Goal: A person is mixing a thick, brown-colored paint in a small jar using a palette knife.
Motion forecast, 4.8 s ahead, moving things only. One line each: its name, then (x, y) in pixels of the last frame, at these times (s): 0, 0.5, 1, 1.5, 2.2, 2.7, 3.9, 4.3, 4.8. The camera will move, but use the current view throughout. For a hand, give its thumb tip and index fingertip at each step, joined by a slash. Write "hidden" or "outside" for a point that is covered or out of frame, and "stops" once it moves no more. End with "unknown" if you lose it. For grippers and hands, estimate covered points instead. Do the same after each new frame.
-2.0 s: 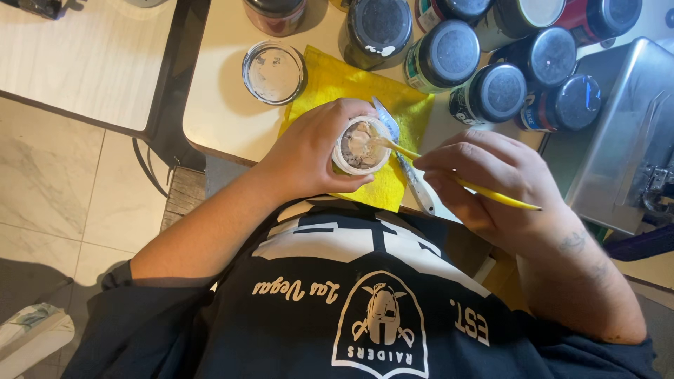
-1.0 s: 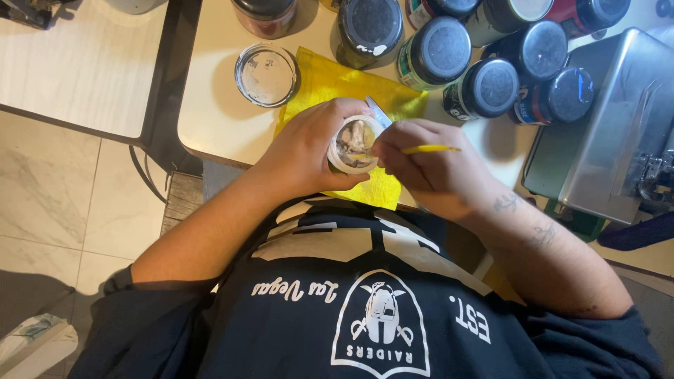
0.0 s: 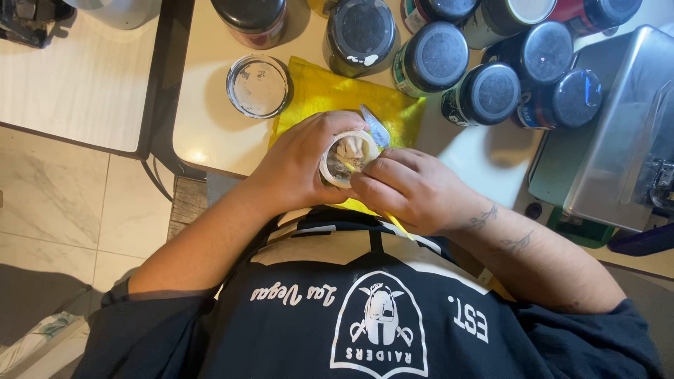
thin yellow paintbrush: (379, 204) (410, 195) (379, 208) (372, 214) (374, 204) (365, 213) (364, 208) (378, 203) (394, 162)
left hand: (362, 188)/(360, 127) (358, 202)/(364, 134) (357, 195)/(364, 132) (360, 192)/(361, 130) (361, 191)/(359, 127) (363, 186)/(357, 125) (366, 179)/(353, 119) (369, 178)/(350, 117) (368, 185)/(352, 129)
right hand: (362, 199)/(353, 189) (397, 208)/(388, 192) (367, 208)/(365, 202) (367, 204)/(363, 204) (370, 203)/(357, 201) (351, 206)/(351, 199) (356, 205)/(350, 199) (360, 188)/(363, 197) (373, 155)/(373, 161)

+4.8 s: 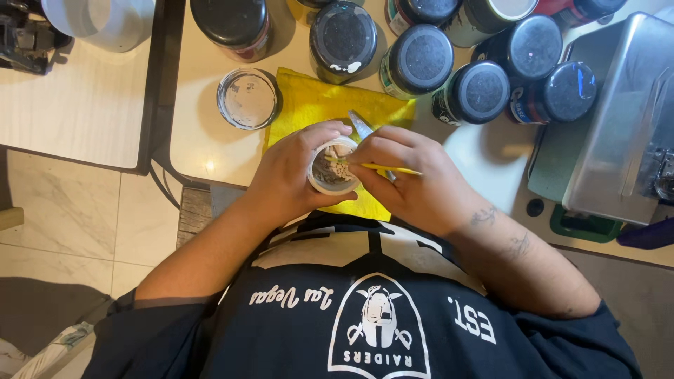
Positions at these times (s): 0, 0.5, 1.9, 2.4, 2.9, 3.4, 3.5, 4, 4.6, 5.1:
thin yellow paintbrush: (379, 167) (371, 174) (351, 186) (349, 181) (347, 187) (415, 177) (379, 186) (391, 185) (407, 176) (394, 192)
right hand: (358, 161)/(358, 168) (352, 184)/(353, 181) (374, 211)/(369, 214) (364, 208)/(375, 208) (361, 208)/(368, 218) (386, 180)/(396, 177) (357, 187)/(366, 185) (373, 183)/(372, 177) (387, 194)/(378, 177) (348, 202)/(349, 179)

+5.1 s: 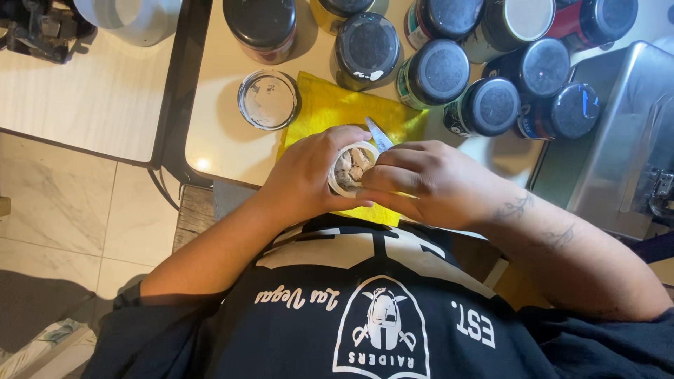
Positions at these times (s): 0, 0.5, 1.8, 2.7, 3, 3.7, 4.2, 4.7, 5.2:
small white jar of beige paint: (353, 168) (360, 178) (358, 176) (354, 172) (352, 172) (350, 146) (354, 164) (355, 163) (358, 158)
thin yellow paintbrush: (415, 196) (402, 209) (419, 178) (392, 216) (402, 177) (383, 123) (381, 152) (409, 178) (413, 177)
metal palette knife with white handle: (381, 138) (381, 138) (381, 138) (381, 138) (381, 138) (402, 160) (410, 141) stops
left hand: (373, 205)/(364, 136) (364, 204)/(367, 148) (362, 192)/(369, 150) (363, 195)/(361, 142) (367, 202)/(361, 140) (372, 183)/(352, 108) (358, 198)/(362, 131) (367, 188)/(366, 133) (367, 184)/(358, 127)
right hand: (366, 204)/(368, 181) (382, 199)/(387, 192) (403, 178)/(393, 185) (370, 224)/(370, 211) (382, 180)/(381, 171) (429, 183)/(418, 161) (444, 164)/(439, 149) (390, 176)/(384, 165) (393, 173)/(395, 180)

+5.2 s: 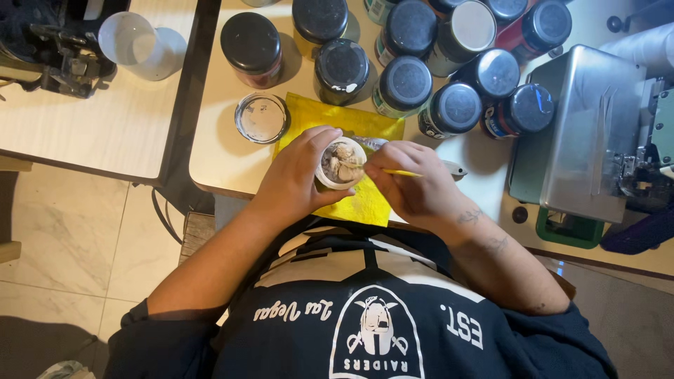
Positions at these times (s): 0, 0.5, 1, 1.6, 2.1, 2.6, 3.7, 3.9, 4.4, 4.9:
thin yellow paintbrush: (388, 171) (391, 163) (371, 170) (371, 153) (332, 143) (331, 151) (342, 156) (336, 161) (335, 156) (333, 152)
right hand: (369, 167)/(372, 175) (370, 157)/(373, 164) (357, 163)/(362, 172) (372, 153)/(366, 154) (399, 117)/(381, 175) (389, 114)/(370, 176) (403, 121)/(385, 144) (407, 140)/(377, 179) (396, 144)/(373, 189) (393, 161)/(372, 194)

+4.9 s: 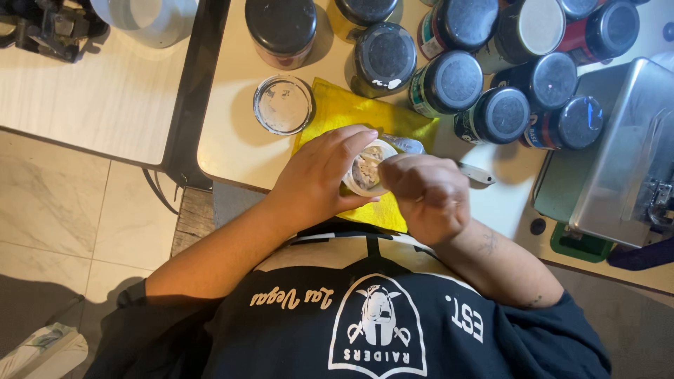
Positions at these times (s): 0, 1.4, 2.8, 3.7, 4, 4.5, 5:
thin yellow paintbrush: (375, 162) (388, 164) (422, 154) (408, 145) (417, 150) (414, 153) (406, 157)
translucent plastic cup: (140, 16) (140, 16) (123, 4) (230, 112) (321, 153) (345, 149) (341, 156)
left hand: (376, 192)/(378, 136) (376, 194)/(376, 133) (165, 27)/outside (268, 137)/(192, 51) (332, 184)/(305, 109) (350, 176)/(347, 123) (338, 186)/(351, 138)
right hand: (452, 189)/(410, 210) (499, 185)/(428, 210) (391, 181)/(393, 139) (346, 194)/(370, 129) (357, 195)/(383, 130) (360, 194)/(384, 131) (353, 204)/(376, 137)

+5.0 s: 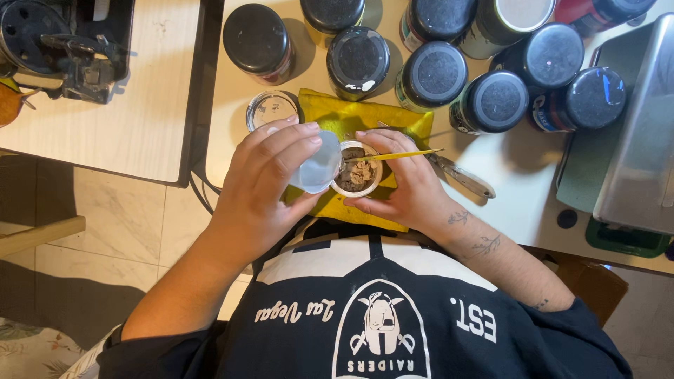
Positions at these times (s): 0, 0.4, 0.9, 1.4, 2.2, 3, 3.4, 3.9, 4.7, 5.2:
thin yellow paintbrush: (393, 155) (393, 155) (393, 154) (407, 156) (395, 190) (393, 189) (398, 185) (395, 198) (399, 192) (404, 201)
translucent plastic cup: (313, 161) (310, 159) (298, 148) (166, 119) (124, 109) stops
left hand: (326, 189)/(318, 143) (331, 190)/(311, 135) (314, 182)/(277, 109) (190, 133)/(123, 96) (319, 211)/(294, 156) (376, 201)/(357, 133) stops
right hand: (346, 205)/(360, 138) (347, 205)/(361, 140) (347, 204)/(361, 138) (394, 168)/(388, 142) (380, 186)/(378, 182) (371, 185)/(366, 185) (380, 181)/(374, 180) (374, 189)/(371, 192) (382, 188)/(378, 188) (389, 193)/(385, 190)

